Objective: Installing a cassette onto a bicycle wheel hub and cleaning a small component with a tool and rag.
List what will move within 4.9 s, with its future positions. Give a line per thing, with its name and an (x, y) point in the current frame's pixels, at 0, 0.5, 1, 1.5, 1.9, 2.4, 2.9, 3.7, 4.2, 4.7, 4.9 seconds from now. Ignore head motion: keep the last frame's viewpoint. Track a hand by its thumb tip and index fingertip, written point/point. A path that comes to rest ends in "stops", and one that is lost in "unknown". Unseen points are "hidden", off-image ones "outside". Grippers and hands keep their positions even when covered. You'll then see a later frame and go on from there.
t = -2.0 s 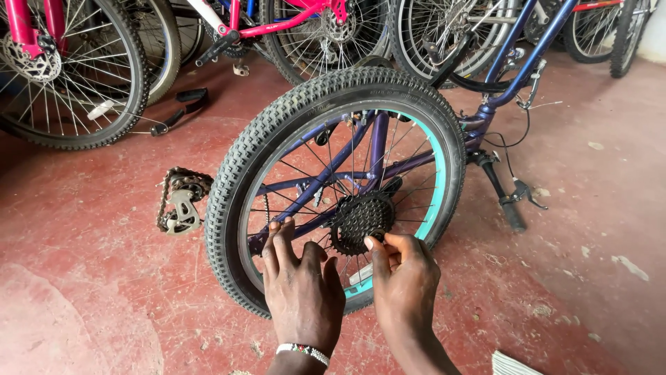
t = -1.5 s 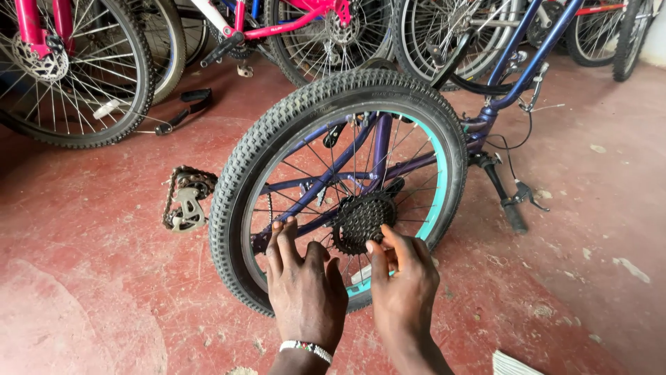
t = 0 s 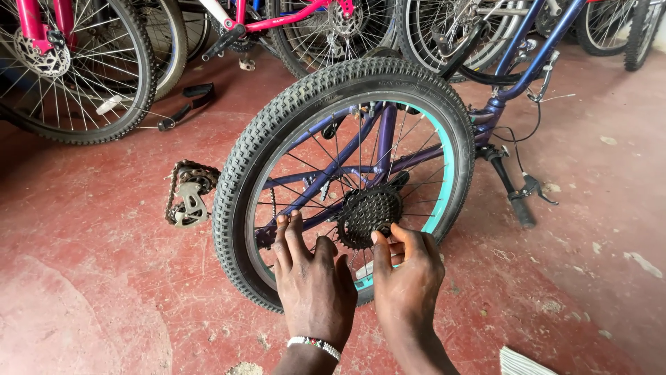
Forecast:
bicycle wheel with teal rim and cassette: (344, 186) (344, 187) (344, 188) (338, 199) stops
left hand: (342, 258)/(329, 257) (341, 260)/(329, 259) (342, 261)/(329, 258) (373, 275)/(368, 271) outside outside outside outside outside outside outside
right hand: (376, 241)/(390, 232) (380, 240)/(393, 238) (382, 240)/(388, 245) (403, 245)/(412, 248) outside outside outside outside outside outside outside

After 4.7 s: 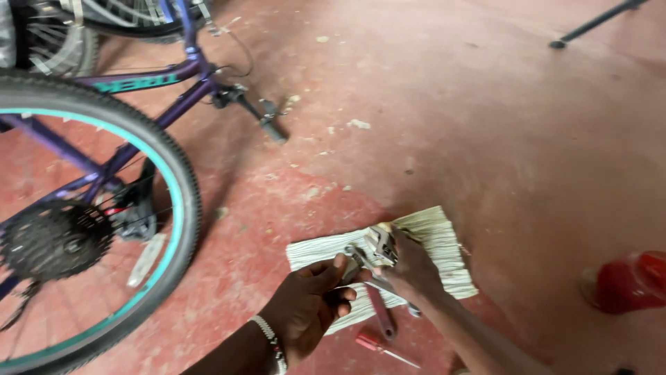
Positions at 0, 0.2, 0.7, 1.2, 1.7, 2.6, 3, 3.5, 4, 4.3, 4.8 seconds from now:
bicycle wheel with teal rim and cassette: (68, 224) (68, 224) (68, 224) (68, 224) (68, 224) (68, 224) (68, 224) (67, 205) stops
adjustable wrench with black handle: (401, 269) (396, 262) (315, 290) (344, 272) (314, 275) (266, 259) (233, 270) (144, 245) (114, 249) (97, 252) (116, 259)
small metal freewheel socket tool: (349, 269) (330, 275) (325, 275) (322, 275) (292, 272) (242, 267) (219, 272) (155, 234) (146, 231) (136, 232) (138, 233)
stained yellow rag: (383, 242) (377, 251) (283, 274) (338, 294) (305, 275) (340, 245) stops
left hand: (339, 259)/(353, 266) (319, 260)/(335, 271) (299, 255)/(324, 258) (308, 271)/(325, 282) (306, 276)/(315, 278) (244, 269)/(247, 272) (208, 276)/(216, 280) (68, 254)/(62, 233) (106, 247)/(77, 242) (117, 248)/(78, 221) (101, 243)/(68, 234)
right hand: (382, 272)/(387, 229) (379, 250)/(389, 251) (295, 279)/(301, 233) (334, 234)/(336, 263) (297, 272)/(297, 259) (258, 273)/(260, 261) (226, 286)/(234, 271) (155, 257)/(169, 242) (155, 250)/(168, 243) (144, 254)/(158, 249) (175, 260)/(149, 232)

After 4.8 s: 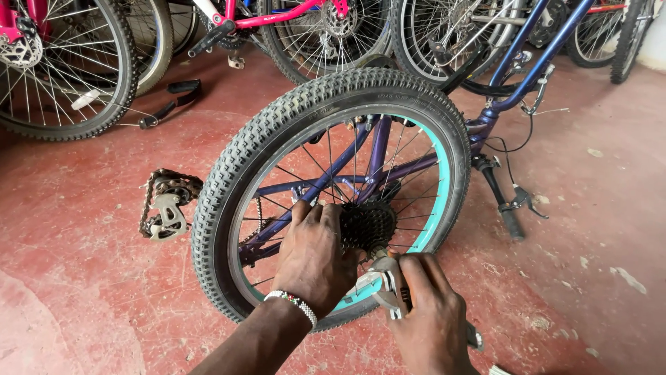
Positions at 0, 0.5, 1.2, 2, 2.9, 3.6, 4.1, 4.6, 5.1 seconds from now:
bicycle wheel with teal rim and cassette: (333, 200) (333, 202) (335, 202) (336, 198) (341, 212) (351, 217) (337, 209) (346, 216) (366, 223)
adjustable wrench with black handle: (418, 304) (399, 306) (403, 317) (406, 295) (465, 284) (448, 217) (444, 253) (445, 276) (449, 284)
small metal freewheel socket tool: (380, 257) (381, 258) (385, 256) (371, 251) (391, 270) (381, 271) (374, 273) (372, 284) (378, 299)
left hand: (350, 248)/(334, 228) (362, 260)/(340, 226) (354, 246)/(348, 223) (361, 246)/(353, 221) (412, 281)/(352, 237) (402, 293)/(360, 238) (384, 287)/(347, 231) (377, 216)/(346, 201) (397, 179)/(351, 147)
right hand: (392, 298)/(394, 265) (401, 252)/(381, 277) (409, 245)/(385, 278) (380, 256)/(389, 282) (450, 300)/(438, 255) (421, 267)/(427, 271) (428, 261)/(430, 261) (426, 284)/(418, 282) (421, 296)/(429, 294)

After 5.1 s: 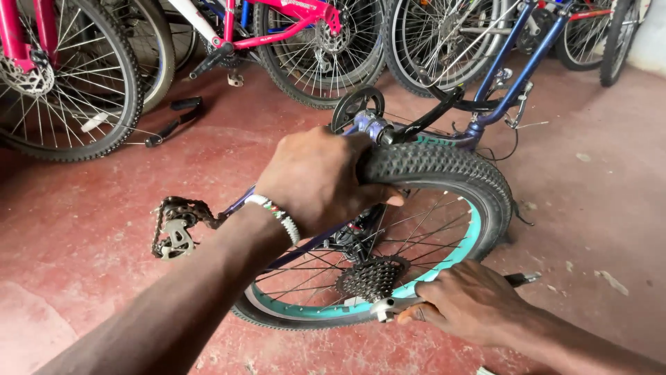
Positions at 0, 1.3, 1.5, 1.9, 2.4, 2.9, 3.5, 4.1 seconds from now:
bicycle wheel with teal rim and cassette: (369, 240) (354, 239) stops
adjustable wrench with black handle: (453, 295) (443, 295) (446, 296) (463, 285) (454, 299) (457, 259) (467, 273) (460, 285)
small metal freewheel socket tool: (383, 309) (377, 299) (381, 297) (384, 306) (383, 306) (383, 306) (392, 300) (400, 301)
left hand: (398, 200)/(354, 169) (372, 176)/(334, 158) (373, 177)/(336, 158) (373, 178)/(337, 160) (376, 176)/(337, 159) (383, 178)/(350, 156) (381, 175)/(341, 160) (378, 178)/(335, 161)
right hand: (425, 307)/(433, 304) (392, 310)/(404, 293) (374, 323)/(403, 290) (384, 322)/(400, 287) (384, 324)/(399, 297) (390, 321)/(411, 289) (411, 316)/(412, 281) (483, 205)/(490, 203)

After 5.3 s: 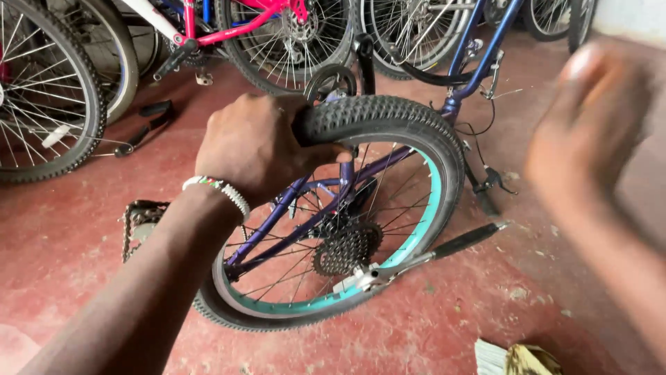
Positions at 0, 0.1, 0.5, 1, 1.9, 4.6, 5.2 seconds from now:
bicycle wheel with teal rim and cassette: (333, 216) (328, 216) (350, 212) (344, 223) (332, 223) hidden hidden
adjustable wrench with black handle: (429, 256) (429, 256) (437, 257) (442, 304) outside outside outside
small metal freewheel socket tool: (368, 276) (368, 276) (368, 276) (371, 293) hidden hidden outside
left hand: (348, 157)/(299, 145) (343, 155)/(296, 142) (369, 164)/(326, 146) (368, 159)/(323, 139) (348, 164)/(297, 145) unknown
right hand: (579, 69)/(580, 71) (652, 1)/(635, 5) (506, 174)/(517, 171) (361, 290)/(382, 271) outside/(414, 370) outside unknown

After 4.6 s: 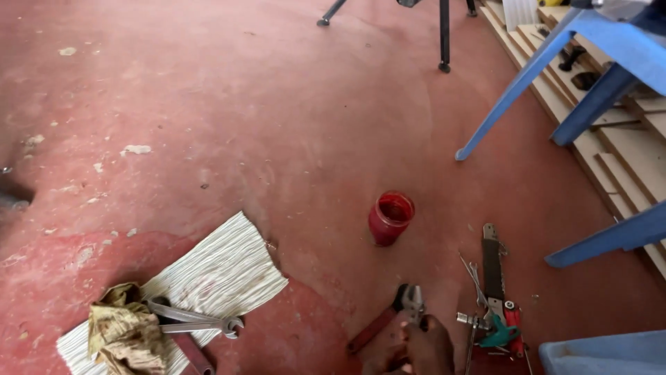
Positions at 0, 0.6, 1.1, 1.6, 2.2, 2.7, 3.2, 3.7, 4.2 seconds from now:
adjustable wrench with black handle: (415, 318) (387, 315) (387, 315) hidden hidden hidden hidden hidden hidden
stained yellow rag: (125, 331) (125, 331) (125, 331) (125, 331) (125, 331) (125, 331) (125, 331) (50, 311) outside
thin metal quick-release skewer: (528, 359) (452, 345) (357, 327) hidden hidden hidden outside outside outside
right hand: (407, 330)/(407, 329) (529, 338)/(520, 354) (321, 313)/(315, 325) unknown

